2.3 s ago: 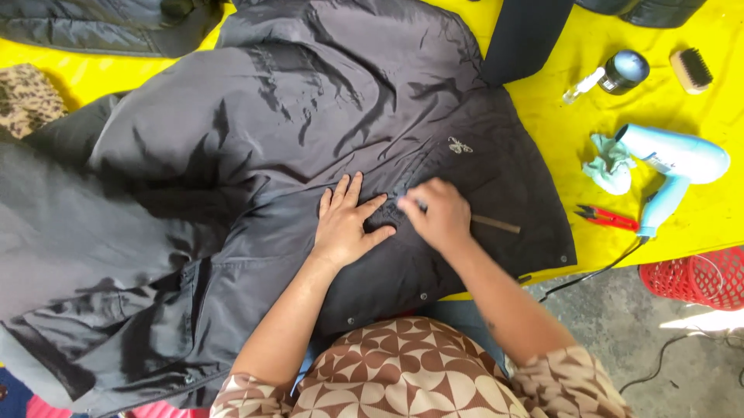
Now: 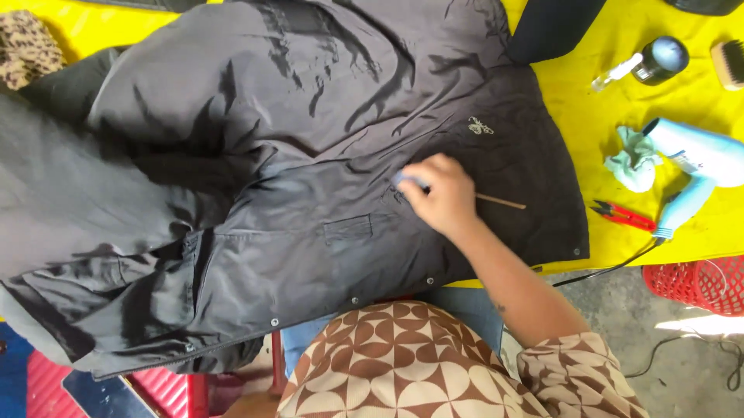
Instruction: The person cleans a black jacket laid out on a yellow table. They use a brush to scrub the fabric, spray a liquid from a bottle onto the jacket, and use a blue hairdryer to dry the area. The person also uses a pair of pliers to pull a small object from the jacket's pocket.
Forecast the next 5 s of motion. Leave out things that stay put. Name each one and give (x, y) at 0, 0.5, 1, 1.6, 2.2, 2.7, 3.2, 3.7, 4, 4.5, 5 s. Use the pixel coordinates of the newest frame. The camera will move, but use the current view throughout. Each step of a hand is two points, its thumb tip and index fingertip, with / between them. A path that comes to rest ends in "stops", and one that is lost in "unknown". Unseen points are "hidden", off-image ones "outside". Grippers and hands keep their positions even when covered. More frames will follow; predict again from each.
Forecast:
wooden stick brush with blue tip: (458, 193) (450, 213) (470, 192) (498, 170) (504, 152) (499, 166) (493, 166) (496, 167) (497, 167) (503, 158) (497, 164)
right hand: (401, 181)/(407, 174) (395, 198)/(399, 196) (419, 168)/(425, 165) (449, 147)/(457, 140) (452, 131)/(459, 127) (444, 147)/(451, 141) (439, 151)/(447, 144) (443, 145)/(452, 139) (445, 145)/(452, 138) (454, 132)/(462, 127) (445, 139)/(454, 133)

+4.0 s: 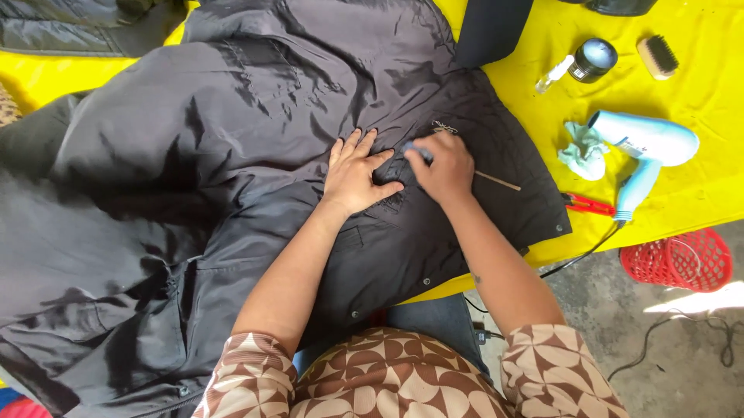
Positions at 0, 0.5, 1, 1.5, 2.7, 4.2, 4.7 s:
wooden stick brush with blue tip: (462, 168) (466, 160) (461, 166) (461, 169) (452, 192) (448, 173) (447, 173)
right hand: (410, 153)/(416, 146) (417, 140)/(424, 134) (409, 147)/(417, 141) (409, 150)/(415, 143) (396, 177)/(401, 173) (392, 160)/(401, 156) (389, 164)/(397, 160)

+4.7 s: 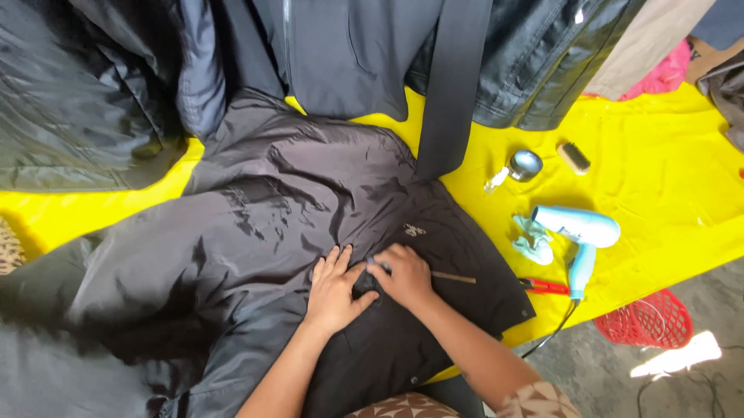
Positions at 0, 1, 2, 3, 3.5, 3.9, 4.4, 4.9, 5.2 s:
wooden stick brush with blue tip: (422, 271) (416, 272) (420, 282) (429, 267) (425, 277) (419, 295) (419, 299) (420, 300) (428, 274)
left hand: (375, 297)/(365, 267) (376, 298)/(363, 268) (379, 299)/(362, 266) (374, 300)/(360, 266) (372, 302)/(360, 268) (359, 289)/(361, 268) stops
right hand: (371, 266)/(377, 262) (367, 265)/(372, 259) (368, 277)/(375, 273) (379, 259)/(386, 252) (373, 272)/(377, 261) (367, 300)/(367, 291) (366, 300)/(366, 295) (369, 297)/(369, 290) (378, 265)/(382, 259)

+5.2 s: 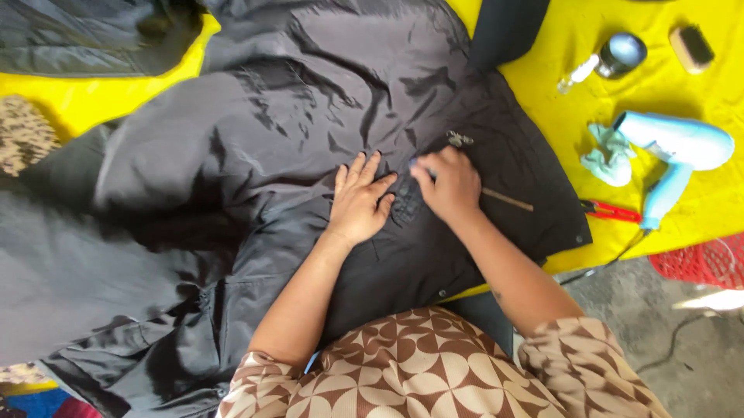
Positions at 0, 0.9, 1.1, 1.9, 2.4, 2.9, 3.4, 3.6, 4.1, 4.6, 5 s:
wooden stick brush with blue tip: (471, 187) (470, 192) (472, 193) (467, 195) (468, 194) (469, 204) (464, 217) (488, 187) (481, 191) (477, 188) (459, 215)
right hand: (413, 173)/(419, 168) (411, 188)/(415, 180) (413, 185)/(419, 180) (405, 191)/(411, 185) (411, 185)/(416, 181) (412, 192)/(417, 187) (408, 212)/(412, 207) (431, 172)/(437, 167) (425, 177)/(430, 172) (419, 175)/(423, 166) (403, 212)/(406, 204)

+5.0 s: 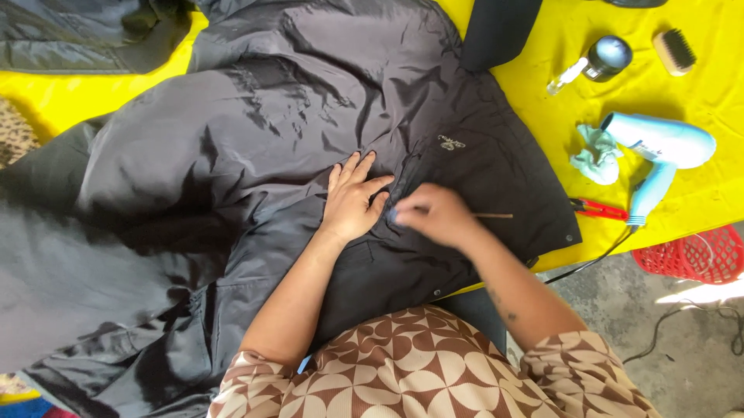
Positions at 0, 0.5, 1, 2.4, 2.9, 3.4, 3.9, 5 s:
wooden stick brush with blue tip: (452, 215) (513, 172) (517, 166) stops
small clear spray bottle: (567, 75) (567, 75) (561, 76) (473, 181) (469, 170) (470, 171) (470, 176) (492, 164)
right hand: (397, 212)/(400, 204) (472, 141)/(477, 134) (551, 76)/(579, 56) (463, 190)/(469, 157) (452, 175)/(457, 146) (460, 171)/(459, 149) (455, 179)/(457, 157) (478, 168)/(493, 150)

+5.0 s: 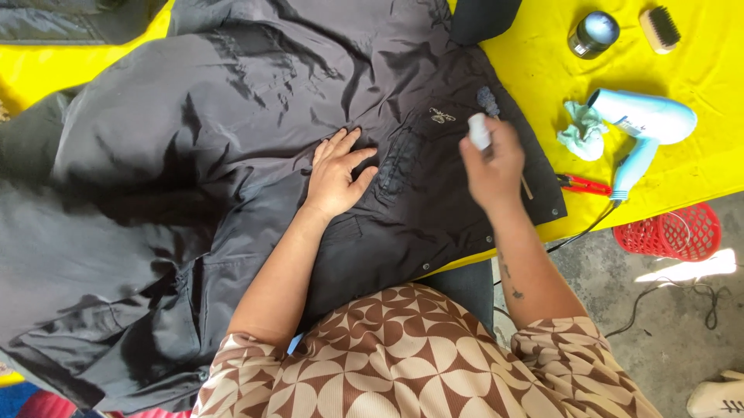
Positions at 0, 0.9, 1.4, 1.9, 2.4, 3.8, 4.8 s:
wooden stick brush with blue tip: (506, 144) (506, 144) (493, 135) (433, 195) (402, 196) (433, 137) (438, 144)
small clear spray bottle: (480, 135) (529, 57) stops
left hand: (375, 170)/(374, 153) (375, 164)/(374, 149) (375, 165)/(372, 150) (377, 164)/(376, 149) (383, 175)/(386, 156) (389, 210)/(381, 156) (389, 208)/(379, 153)
right hand: (467, 139)/(482, 121) (511, 63)/(527, 59) (472, 121)/(481, 96) (419, 167)/(407, 147) (400, 175)/(384, 157) (394, 150)/(399, 142) (405, 140)/(409, 132)

